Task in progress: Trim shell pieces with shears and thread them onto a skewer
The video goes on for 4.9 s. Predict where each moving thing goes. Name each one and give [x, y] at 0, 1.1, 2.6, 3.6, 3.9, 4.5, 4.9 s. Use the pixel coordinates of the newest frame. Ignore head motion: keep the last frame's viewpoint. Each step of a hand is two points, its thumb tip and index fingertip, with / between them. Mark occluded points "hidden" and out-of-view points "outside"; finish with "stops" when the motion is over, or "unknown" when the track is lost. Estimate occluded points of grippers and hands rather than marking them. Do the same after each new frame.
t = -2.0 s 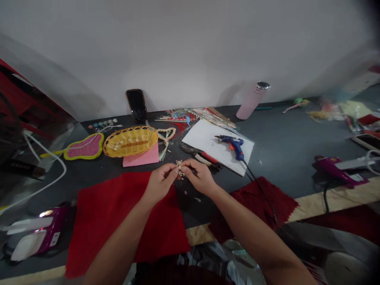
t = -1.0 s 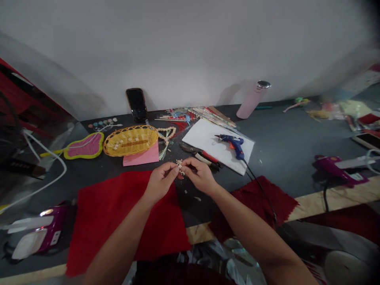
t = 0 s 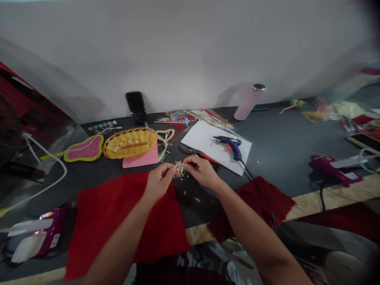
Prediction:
shears with red and white handles: [196, 154] [195, 154] [182, 162] [182, 163] stops
right hand: [186, 165]/[183, 166] [198, 162]/[200, 158] [193, 175]/[183, 166] [187, 170]/[183, 155] stops

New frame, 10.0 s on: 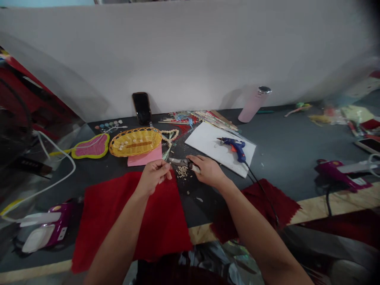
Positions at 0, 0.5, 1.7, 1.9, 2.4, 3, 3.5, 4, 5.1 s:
shears with red and white handles: [189, 164] [188, 163] [199, 155] stops
thin wooden skewer: hidden hidden hidden [164, 172] [163, 171] [163, 170] [163, 169] [162, 170] [164, 183]
left hand: [170, 165]/[169, 170] [170, 163]/[170, 168] [178, 170]/[180, 169] [179, 172]/[182, 172] [179, 173]/[182, 174] [174, 167]/[176, 166] [176, 168]/[179, 167] [175, 168]/[178, 166] [171, 171]/[174, 165]
right hand: [195, 168]/[187, 157] [192, 169]/[186, 158] [189, 163]/[188, 172] [186, 169]/[185, 179] [187, 171]/[186, 182] [191, 163]/[188, 166] [191, 168]/[187, 166] [198, 156]/[200, 164] [194, 168]/[185, 168]

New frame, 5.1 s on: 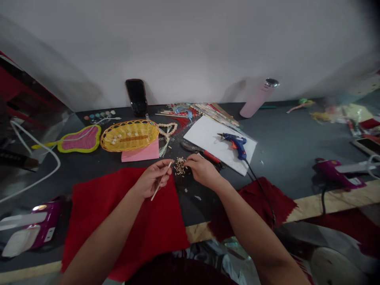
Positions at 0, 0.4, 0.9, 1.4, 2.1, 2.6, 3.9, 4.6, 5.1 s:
left hand: [169, 169]/[172, 163] [169, 169]/[172, 164] [170, 170]/[173, 165] [172, 171]/[175, 167] [177, 175]/[175, 177] [176, 175]/[175, 177] [175, 173]/[177, 174] [175, 173]/[177, 168] [174, 173]/[175, 169]
right hand: [193, 166]/[184, 165] [193, 171]/[189, 171] [197, 162]/[193, 162] [191, 163]/[190, 165] [180, 173]/[177, 175] [180, 173]/[177, 175] [181, 169]/[179, 172] [192, 161]/[187, 159] [193, 164]/[185, 165]

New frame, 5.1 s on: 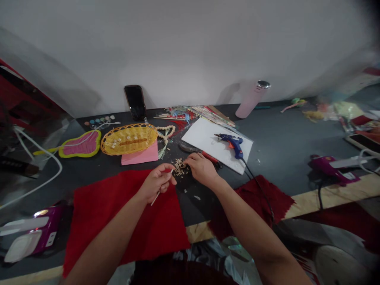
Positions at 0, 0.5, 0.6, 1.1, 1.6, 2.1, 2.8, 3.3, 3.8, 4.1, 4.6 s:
right hand: [191, 165]/[184, 165] [190, 165]/[183, 165] [189, 165]/[182, 165] [189, 164]/[184, 165] [189, 164]/[180, 164] [187, 165]/[183, 165] [180, 167]/[179, 169] [178, 169]/[177, 170] [176, 171]/[175, 170] stops

